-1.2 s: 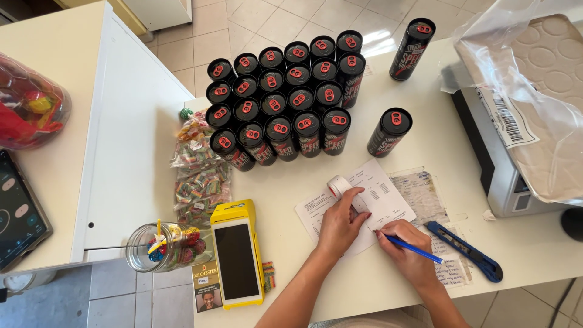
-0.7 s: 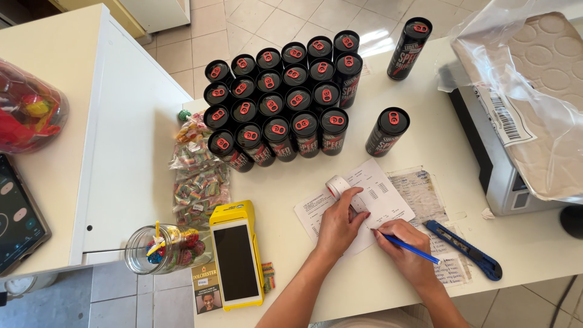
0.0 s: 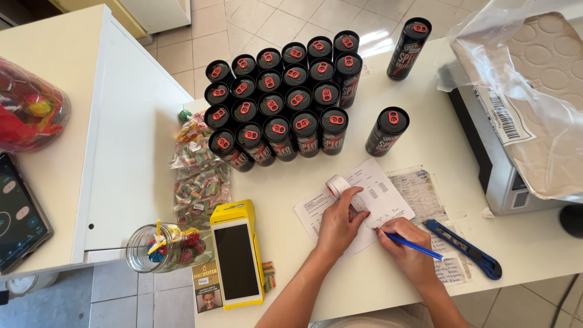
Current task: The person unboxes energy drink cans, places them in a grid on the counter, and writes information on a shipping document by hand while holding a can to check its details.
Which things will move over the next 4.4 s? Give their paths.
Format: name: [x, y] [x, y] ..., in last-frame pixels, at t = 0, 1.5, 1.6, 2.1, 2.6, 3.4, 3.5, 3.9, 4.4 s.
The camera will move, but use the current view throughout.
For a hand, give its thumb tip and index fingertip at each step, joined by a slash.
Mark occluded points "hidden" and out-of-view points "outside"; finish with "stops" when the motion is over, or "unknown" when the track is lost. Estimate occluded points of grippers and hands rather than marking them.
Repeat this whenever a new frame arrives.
blue pen: [410, 244] [426, 236] [416, 220] [382, 232] stops
roll of white price labels: [339, 188] [339, 185] [337, 185] [339, 183] [342, 182] [336, 181] [336, 181] [336, 167] [330, 166]
left hand: [366, 214]/[361, 191] [365, 210]/[361, 189] [364, 209]/[360, 188] [369, 207]/[359, 184] [375, 210]/[363, 184] [365, 206]/[352, 183] [364, 206]/[352, 184] [365, 178]/[370, 160] [381, 148]/[397, 110]
right hand: [378, 232]/[382, 235] [393, 224]/[396, 232] [395, 224]/[402, 227] [379, 231]/[384, 225] [379, 230]/[378, 225] [377, 225]/[375, 223] [379, 225]/[377, 225] [411, 181]/[414, 180] [400, 135]/[404, 136]

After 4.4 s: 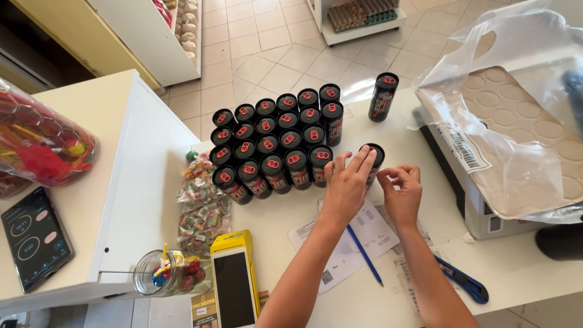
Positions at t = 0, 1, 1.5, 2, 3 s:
black energy drink can: [370, 164] [366, 168] [388, 130] [388, 118] [386, 109]
left hand: [364, 185]/[373, 152] [373, 177]/[373, 158] [390, 136]/[390, 117] [379, 123]/[392, 104] [387, 130]/[362, 97]
right hand: [379, 174]/[382, 174] [383, 169]/[381, 173] [391, 186]/[389, 186] [383, 191]/[380, 196] [372, 187]/[370, 191]

